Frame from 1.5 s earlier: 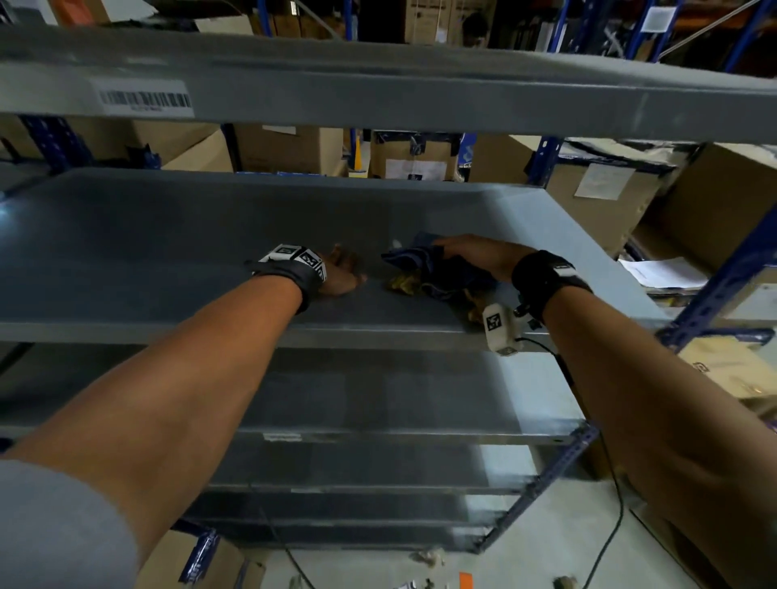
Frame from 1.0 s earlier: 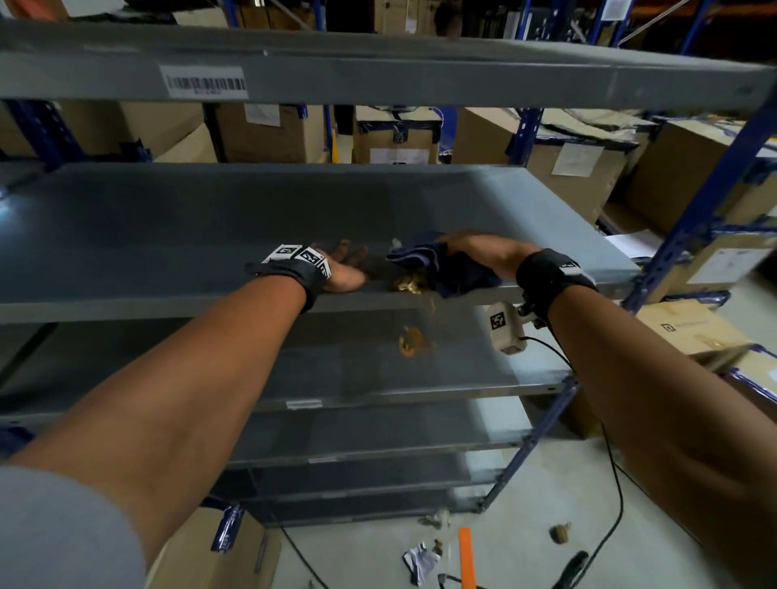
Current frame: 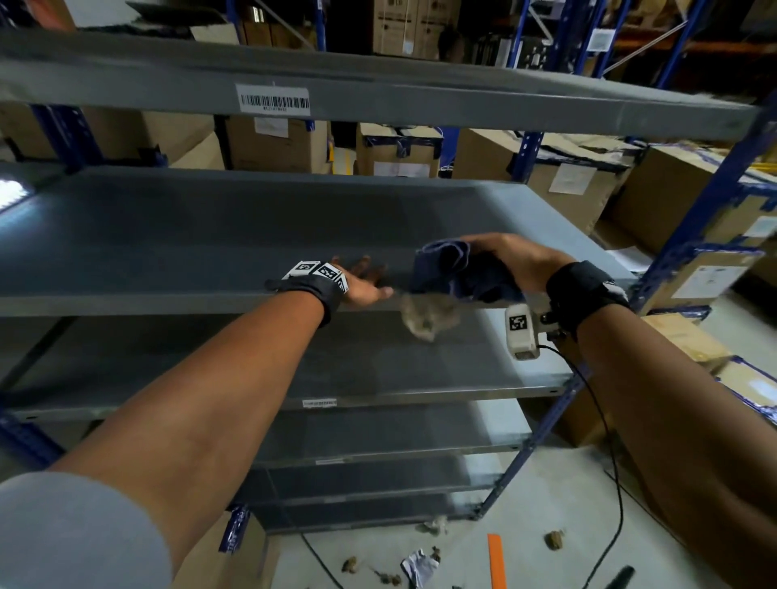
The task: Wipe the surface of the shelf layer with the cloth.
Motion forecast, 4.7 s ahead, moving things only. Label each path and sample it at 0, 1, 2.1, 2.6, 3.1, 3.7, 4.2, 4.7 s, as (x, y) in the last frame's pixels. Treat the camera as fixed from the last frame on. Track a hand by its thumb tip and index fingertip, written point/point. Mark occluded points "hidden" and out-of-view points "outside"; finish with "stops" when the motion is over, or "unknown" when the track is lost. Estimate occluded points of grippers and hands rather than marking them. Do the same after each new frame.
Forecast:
blue cloth: (461, 272) (499, 224) (466, 281) (515, 274) (556, 289) (580, 275) stops
crumpled clear plastic wrap: (427, 316) (437, 355) (431, 532) stops
left hand: (388, 290)/(381, 270) (387, 290)/(379, 273) (390, 288)/(380, 273) (399, 286)/(382, 264) (457, 286)/(438, 271) (534, 281)/(516, 262) (540, 280)/(522, 261) (539, 277)/(523, 261)
right hand: (465, 257)/(449, 255) (519, 203)/(503, 196) (453, 272)/(453, 253) (498, 268)/(501, 253) (546, 274)/(551, 264) (572, 268)/(584, 257) (566, 267)/(584, 257) (561, 267)/(583, 258)

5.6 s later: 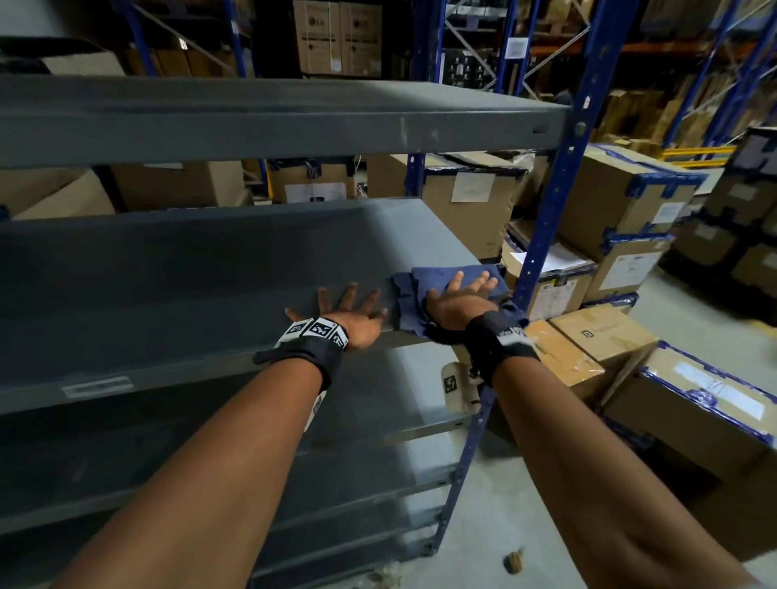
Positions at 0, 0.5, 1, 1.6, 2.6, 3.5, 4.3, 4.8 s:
blue cloth: (452, 298) (454, 307) (456, 301) (455, 288) (452, 286) (447, 285) (433, 291) (429, 291)
left hand: (388, 314)/(379, 292) (386, 314)/(378, 292) (385, 313)/(377, 292) (386, 314)/(377, 292) (387, 312)/(378, 290) (385, 312)/(372, 292) (368, 266)/(377, 282) (381, 308)/(366, 292)
right hand: (428, 293)/(459, 279) (434, 301)/(445, 289) (434, 294)/(460, 283) (433, 279)/(460, 269) (430, 279)/(444, 267) (419, 271)/(432, 263) (401, 293)/(408, 275) (408, 284)/(421, 265)

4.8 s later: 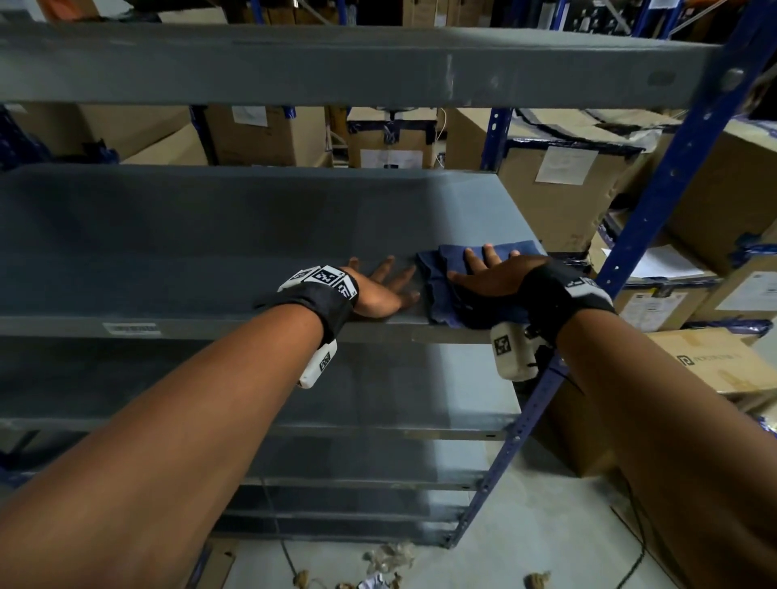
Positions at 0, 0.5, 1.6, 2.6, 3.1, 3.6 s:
blue cloth: (478, 284) (470, 269) (479, 250) hidden hidden (479, 239)
left hand: (414, 296)/(404, 275) (415, 296)/(407, 269) (414, 290)/(397, 246) (417, 280)/(396, 241) stops
right hand: (453, 273)/(475, 253) (455, 259)/(483, 241) (461, 241)/(482, 226) unknown

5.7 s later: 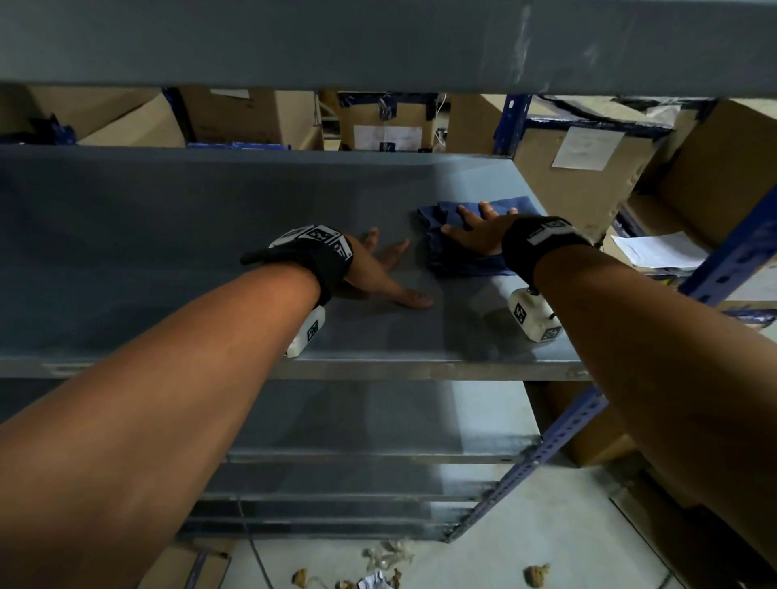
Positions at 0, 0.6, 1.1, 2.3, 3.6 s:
blue cloth: (476, 236) (498, 233) (493, 233) (473, 225) (484, 211)
left hand: (433, 302)/(404, 246) (432, 304)/(403, 250) (430, 300)/(404, 248) (427, 246)/(406, 206) (419, 251)/(402, 212)
right hand: (436, 235)/(458, 217) (464, 223)/(499, 213) (468, 223)/(492, 210) (452, 215)/(461, 203) (458, 203)/(479, 191)

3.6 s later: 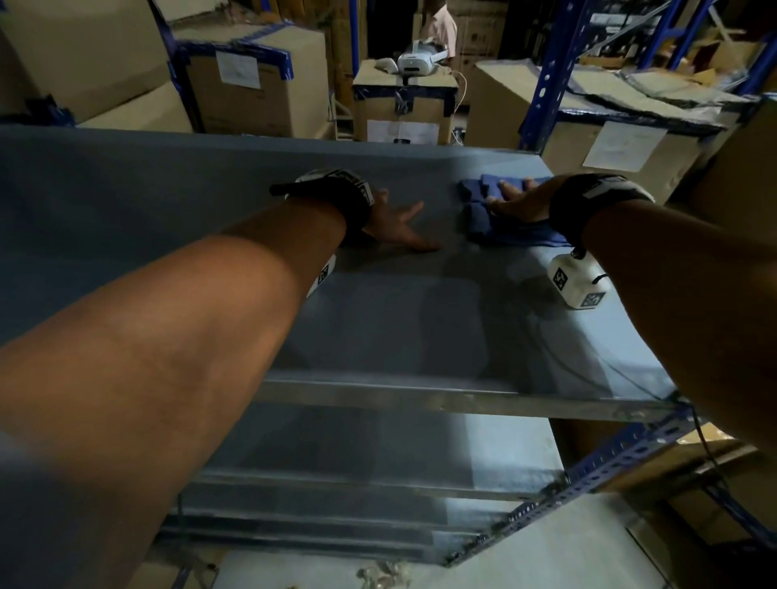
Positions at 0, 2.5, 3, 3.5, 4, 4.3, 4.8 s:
blue cloth: (510, 210) (557, 336) (559, 307) (569, 319) (568, 324) (574, 312) (559, 304)
left hand: (433, 253)/(415, 208) (440, 319)/(407, 262) (431, 333)/(405, 273) (435, 337)/(407, 276) (434, 336)/(406, 276) (434, 335)/(405, 275) (428, 332)/(402, 273)
right hand: (480, 199)/(504, 187) (499, 334)/(513, 294) (506, 289)/(521, 271) (505, 311)/(536, 283) (509, 312)/(534, 287) (517, 302)/(551, 278) (495, 299)/(526, 266)

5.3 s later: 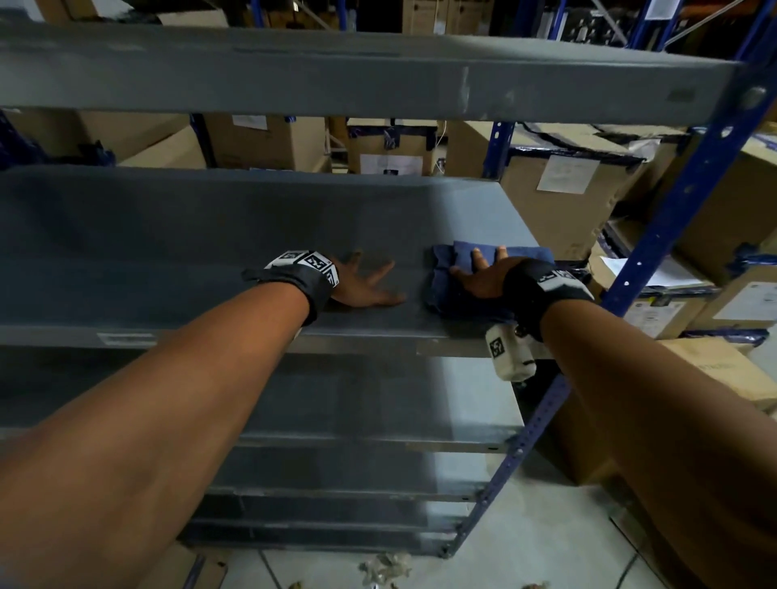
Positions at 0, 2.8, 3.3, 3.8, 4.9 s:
blue cloth: (483, 278) (456, 222) (451, 222) (452, 214) (468, 214)
right hand: (448, 270)/(476, 253) (438, 216)/(456, 204) (437, 212)/(454, 199) (434, 210)/(451, 199) (445, 206)/(464, 194)

